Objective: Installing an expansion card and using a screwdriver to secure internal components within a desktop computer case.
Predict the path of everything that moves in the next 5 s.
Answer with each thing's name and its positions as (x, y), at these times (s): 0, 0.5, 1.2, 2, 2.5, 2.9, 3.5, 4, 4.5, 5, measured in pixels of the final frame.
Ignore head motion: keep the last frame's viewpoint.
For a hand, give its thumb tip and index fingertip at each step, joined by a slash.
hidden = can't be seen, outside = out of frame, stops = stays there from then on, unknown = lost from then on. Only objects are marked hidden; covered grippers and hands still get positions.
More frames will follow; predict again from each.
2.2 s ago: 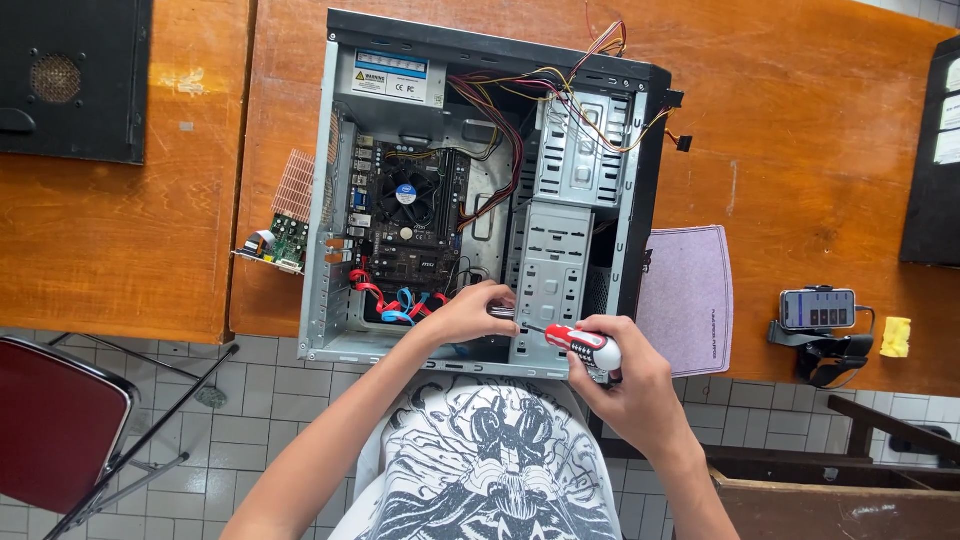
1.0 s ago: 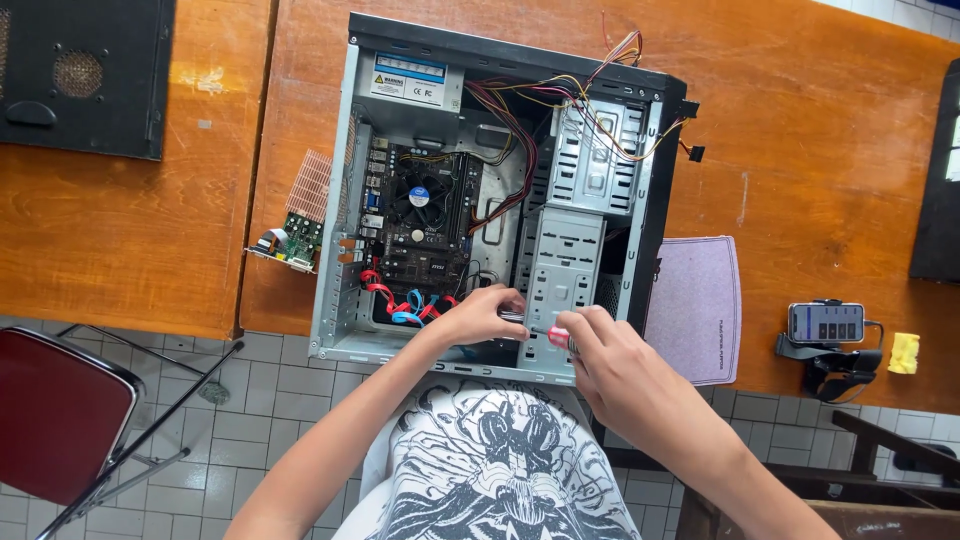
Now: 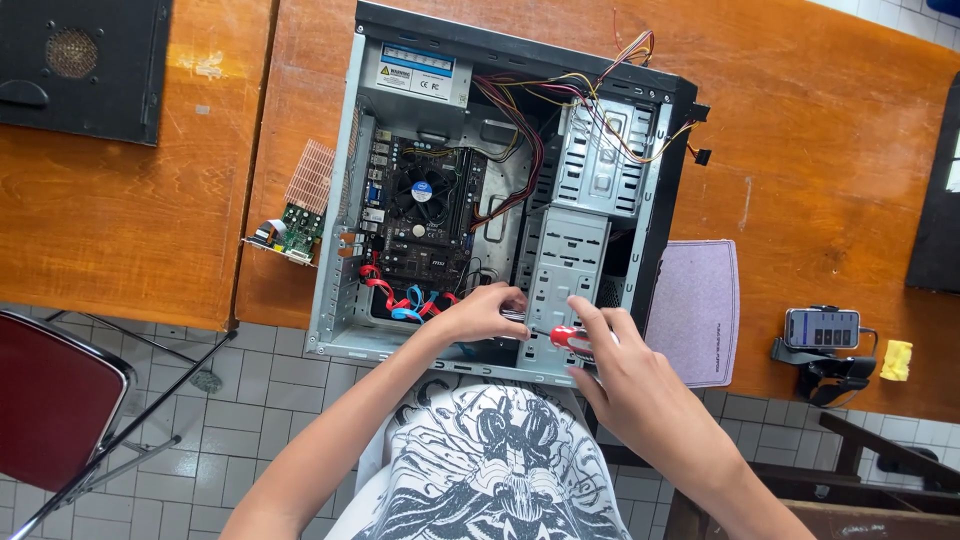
red and white screwdriver: (570, 339) (573, 341) (564, 345) (625, 354) (613, 352) (610, 350) (612, 350) (609, 353) (597, 350) (621, 360)
left hand: (530, 337)/(527, 310) (529, 335)/(526, 288) (524, 322)/(528, 327) (520, 326)/(530, 330) (512, 324)/(526, 331) (520, 322)/(528, 330) (417, 257)/(418, 272) (287, 264)/(296, 281) (318, 272)/(320, 279) (318, 280)/(321, 281)
right hand: (581, 362)/(567, 306) (576, 371)/(569, 321) (561, 381)/(561, 340) (632, 377)/(629, 348) (628, 392)/(617, 358) (624, 383)/(606, 366) (617, 373)/(612, 342) (606, 368)/(615, 357) (623, 387)/(598, 367) (621, 380)/(625, 350)

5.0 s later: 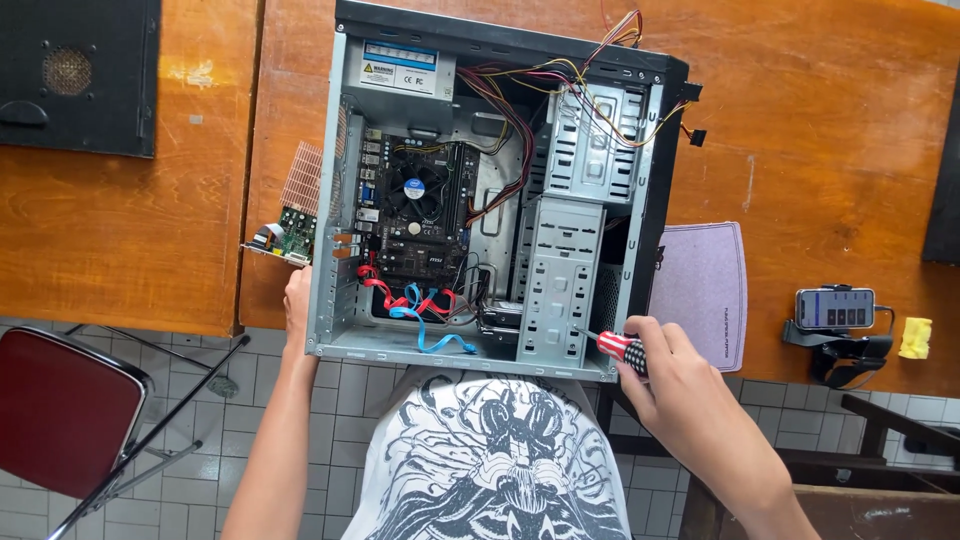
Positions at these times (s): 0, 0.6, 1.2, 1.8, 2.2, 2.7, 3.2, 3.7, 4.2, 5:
red and white screwdriver: (618, 347) (608, 338) (616, 338) (616, 336) (628, 333) (671, 341) (642, 357) (638, 359) (632, 361) (612, 371)
left hand: (318, 280)/(322, 281) (287, 249)/(285, 254) (561, 329)/(585, 318) (565, 315)/(570, 322) (566, 322)/(576, 321) (568, 313)/(568, 320) (576, 327)/(576, 315) (525, 302)/(532, 298) (329, 241)/(334, 229) (312, 283)/(313, 280)
right hand: (618, 367)/(622, 336) (628, 371)/(604, 344) (619, 362)/(618, 327) (635, 372)/(618, 343) (616, 364)/(623, 319) (666, 360)/(672, 341) (639, 376)/(646, 355) (632, 378)/(637, 357) (628, 378)/(635, 361) (617, 401)/(612, 366)

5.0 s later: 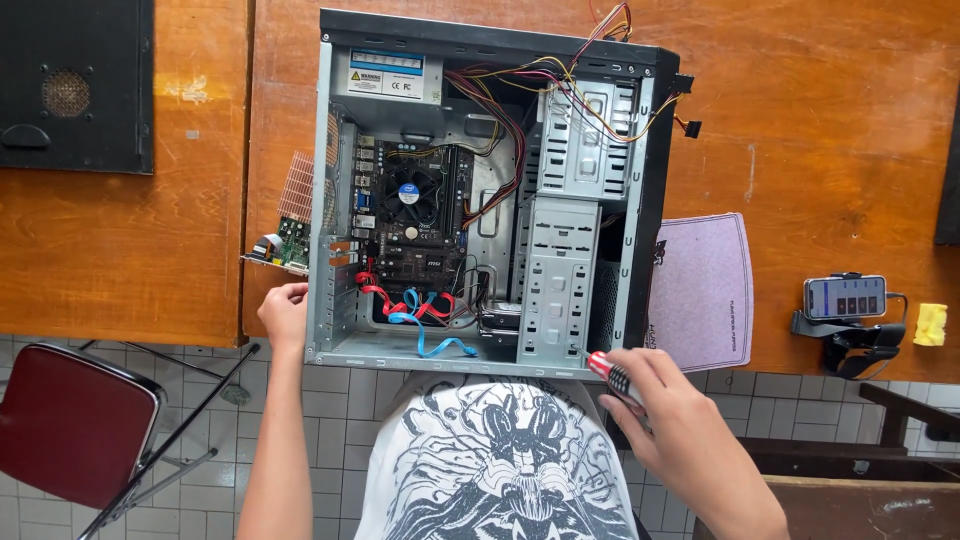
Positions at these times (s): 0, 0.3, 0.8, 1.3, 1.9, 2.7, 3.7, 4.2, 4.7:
red and white screwdriver: (607, 370) (623, 365) (621, 362) (621, 359) (615, 358) (689, 335) (640, 300) (611, 294) (628, 290)
left hand: (311, 290)/(313, 287) (316, 289)/(318, 282) (288, 265)/(297, 259) (517, 306)/(528, 295) (574, 339)/(576, 337) (568, 339)/(574, 340) (567, 334)/(570, 339) (571, 336)/(577, 336) (576, 336)/(578, 326)
right hand: (613, 401)/(608, 366) (636, 396)/(628, 354) (627, 393)/(626, 350) (620, 390)/(630, 343) (624, 401)/(612, 358) (705, 375)/(704, 335) (653, 326)/(647, 294) (612, 317)/(608, 287) (629, 308)/(641, 279)

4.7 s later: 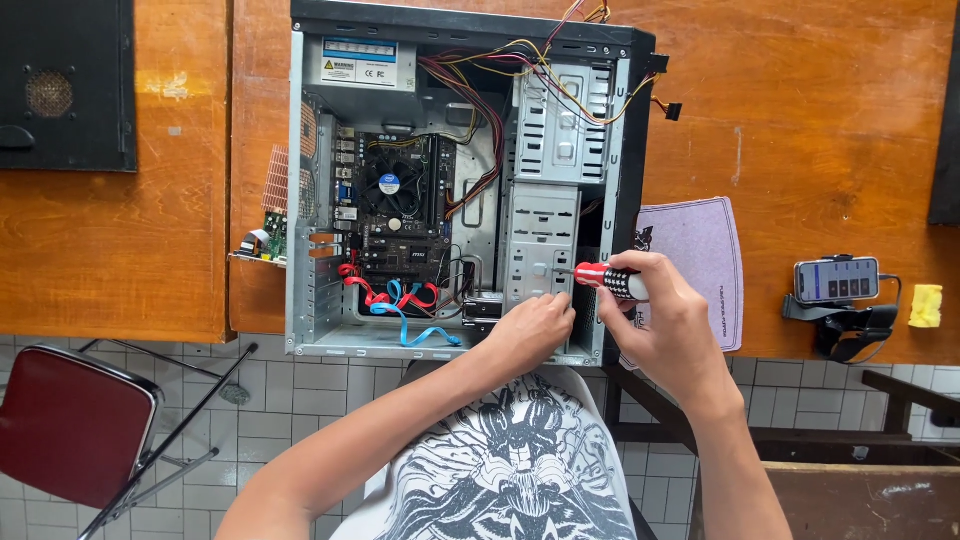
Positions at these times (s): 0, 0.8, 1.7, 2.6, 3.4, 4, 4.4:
red and white screwdriver: (600, 276) (622, 276) (557, 346) (525, 343) (528, 352) (523, 360) (515, 358)
left hand: (560, 327)/(563, 316) (559, 329)/(557, 320) (268, 293)/(262, 288) (311, 295)/(311, 305) (246, 254)/(256, 243) (490, 320)/(512, 318) (494, 323)/(510, 323)
right hand: (601, 294)/(611, 265) (628, 288)/(652, 264) (557, 368)/(570, 342) (525, 377)/(529, 339) (539, 388)/(532, 352) (519, 389)/(506, 352) (518, 404)/(500, 380)

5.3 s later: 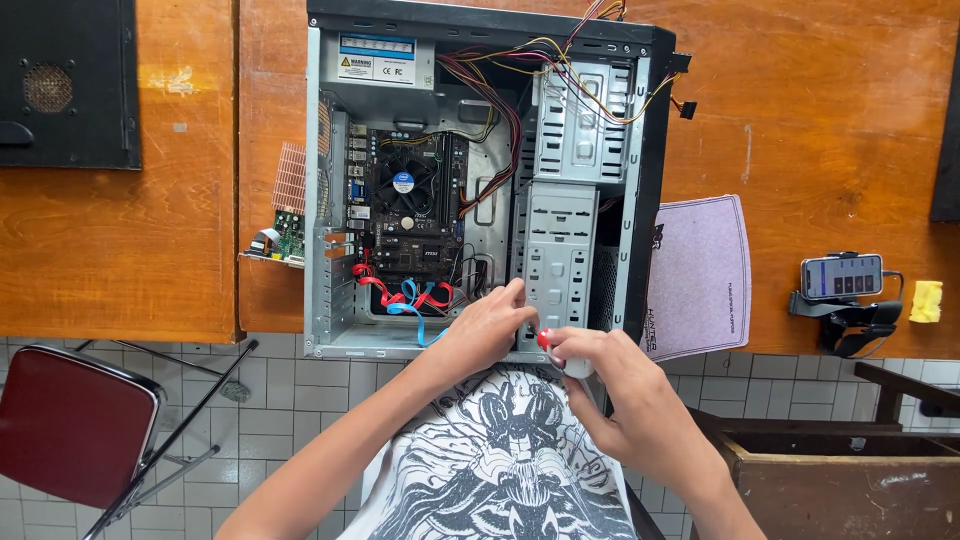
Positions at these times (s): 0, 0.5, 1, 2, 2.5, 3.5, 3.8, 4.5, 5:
red and white screwdriver: (554, 348) (567, 344) (561, 346) (552, 345) (554, 344) (555, 342) (560, 339) (623, 328) (640, 321)
left hand: (505, 322)/(529, 323) (506, 323)/(527, 324) (507, 324)/(531, 325) (511, 325)/(526, 325) (508, 324)/(532, 326) (533, 322)/(531, 326) stops
right hand: (562, 385)/(553, 356) (559, 379)/(574, 339) (554, 379)/(558, 338) (572, 380)/(548, 338) (566, 380)/(550, 344) (553, 372)/(552, 339) (571, 368)/(565, 347) (631, 361)/(625, 327) (647, 351)/(647, 321)

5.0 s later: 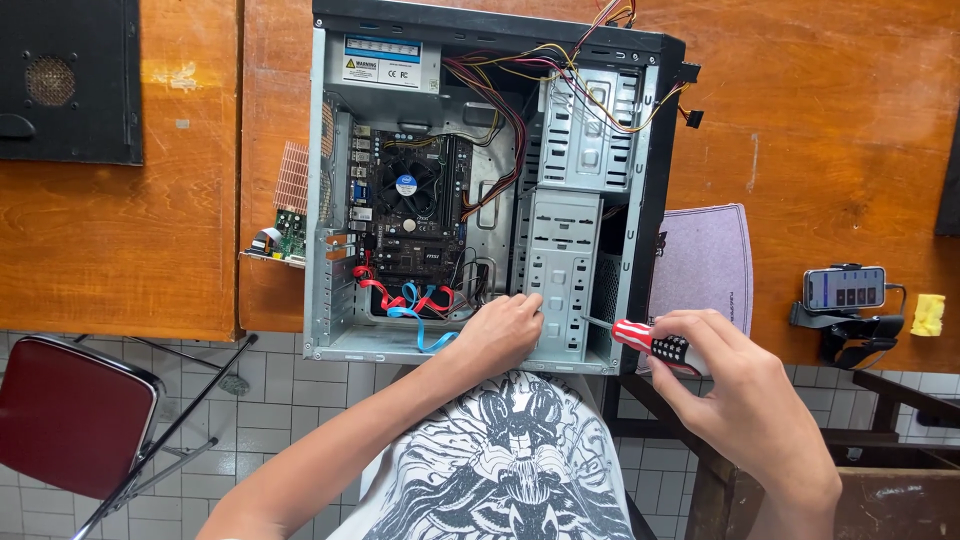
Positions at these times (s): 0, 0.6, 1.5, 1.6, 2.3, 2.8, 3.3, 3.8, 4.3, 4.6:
red and white screwdriver: (642, 337) (641, 336) (643, 334) (641, 333) (644, 340) (648, 339) (692, 324) (700, 329) (697, 328) (712, 321)
left hand: (532, 324)/(524, 332) (530, 328)/(530, 326) (254, 263)/(260, 256) (270, 282)/(276, 273) (311, 285)/(319, 294) (288, 258)/(306, 242) (507, 317)/(512, 295) (487, 317)/(502, 307) stops
right hand: (648, 367)/(650, 338) (649, 364)/(650, 336) (651, 363)/(652, 334) (651, 362)/(651, 333) (652, 369)/(653, 342) (654, 365)/(656, 338) (699, 347)/(721, 329) (705, 356)/(736, 339) (702, 351)/(734, 342) (718, 344)/(749, 329)

